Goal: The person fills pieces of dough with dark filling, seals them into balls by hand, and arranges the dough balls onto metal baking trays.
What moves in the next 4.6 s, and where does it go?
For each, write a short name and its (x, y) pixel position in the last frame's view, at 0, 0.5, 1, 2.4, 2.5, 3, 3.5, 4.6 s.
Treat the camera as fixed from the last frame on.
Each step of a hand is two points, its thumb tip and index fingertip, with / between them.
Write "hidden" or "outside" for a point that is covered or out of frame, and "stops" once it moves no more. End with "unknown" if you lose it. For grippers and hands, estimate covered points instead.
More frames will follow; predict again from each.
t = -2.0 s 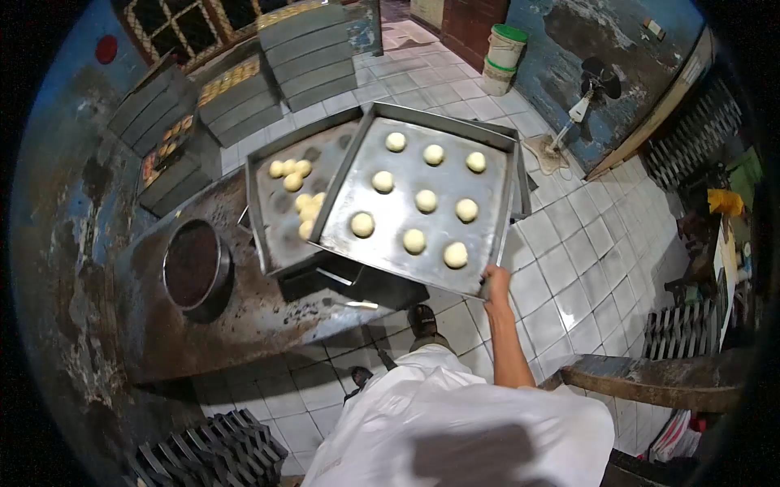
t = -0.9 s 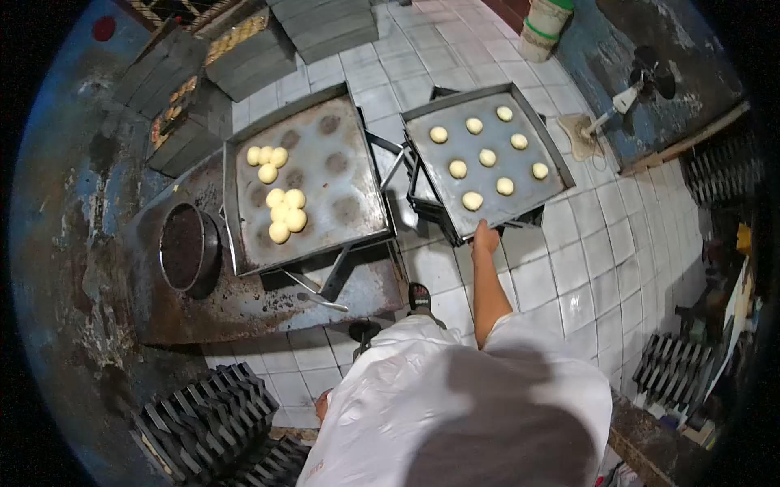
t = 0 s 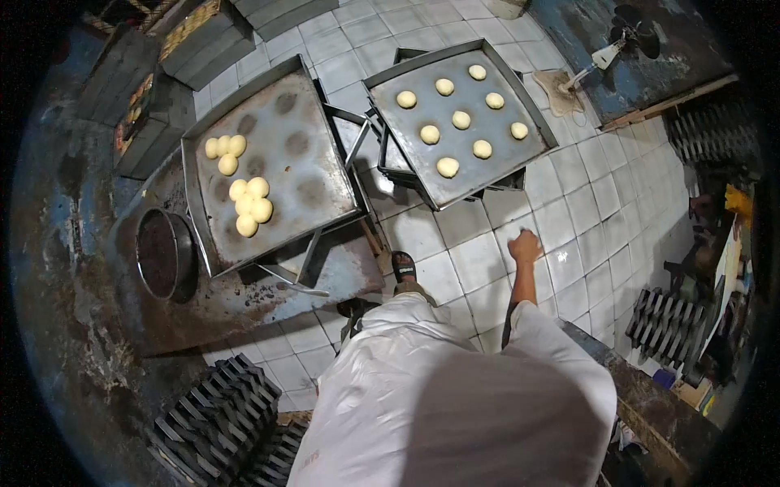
metal baking tray with nine spaced dough balls: (461, 122) (459, 122) (460, 120) (457, 117) (454, 113) (450, 114) (459, 113) (430, 116)
pale yellow dough ball: (261, 209) (261, 209) (261, 209) (261, 209) (261, 209) (261, 209) (261, 209) (240, 238)
left hand: (319, 373)/(322, 370) (313, 376)/(316, 374) (338, 411)/(338, 409) (325, 405)/(327, 403) (325, 404)/(327, 402) (331, 400)/(335, 398) (338, 392)/(341, 391) (199, 321)/(205, 325)
right hand: (509, 246)/(523, 241) (473, 176)/(498, 170) (453, 186)/(459, 184) (499, 181)/(504, 179) (493, 175)/(498, 175) (456, 174)/(468, 173) (483, 174)/(494, 176) (219, 247)/(227, 244)

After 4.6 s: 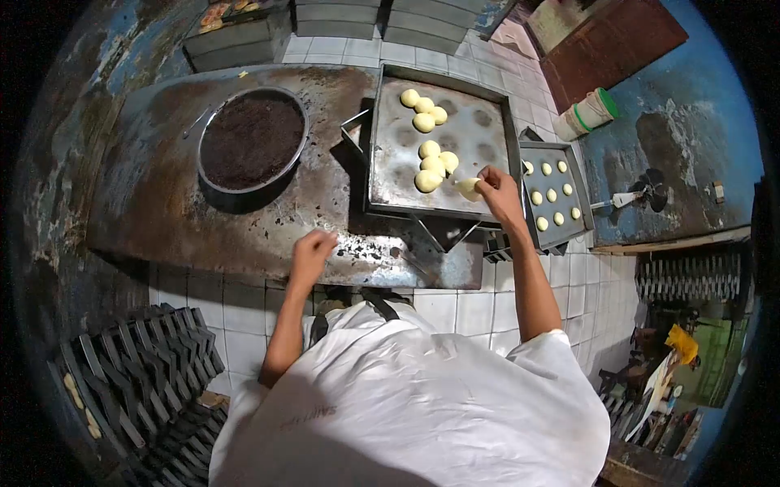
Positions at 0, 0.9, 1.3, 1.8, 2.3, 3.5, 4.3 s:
pale yellow dough ball: (470, 189) (330, 254) (232, 227) (199, 221) (261, 200) (314, 220) (256, 192)
small metal filling spatula: (418, 264) (401, 258) (330, 217) hidden hidden hidden (401, 263)
left hand: (334, 238)/(332, 247) (305, 240)/(325, 238) (204, 218)/(219, 212) (174, 218)/(185, 211) (231, 189)/(243, 183) (309, 233)/(308, 210) (216, 176)/(223, 165)
right hand: (477, 183)/(479, 186) (406, 260)/(411, 247) (327, 225)/(320, 206) (236, 180)/(233, 173) (271, 204)/(277, 202) (323, 223)/(322, 213) (233, 194)/(238, 170)

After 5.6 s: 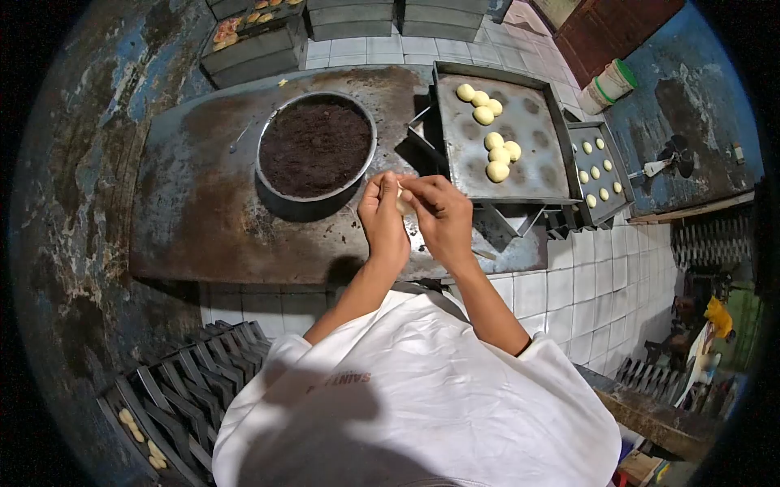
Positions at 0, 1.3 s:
pale yellow dough ball: (403, 201) (552, 174)
left hand: (388, 176)/(400, 180) (421, 249)/(424, 250)
right hand: (409, 196)/(410, 179) (549, 146)/(553, 131)

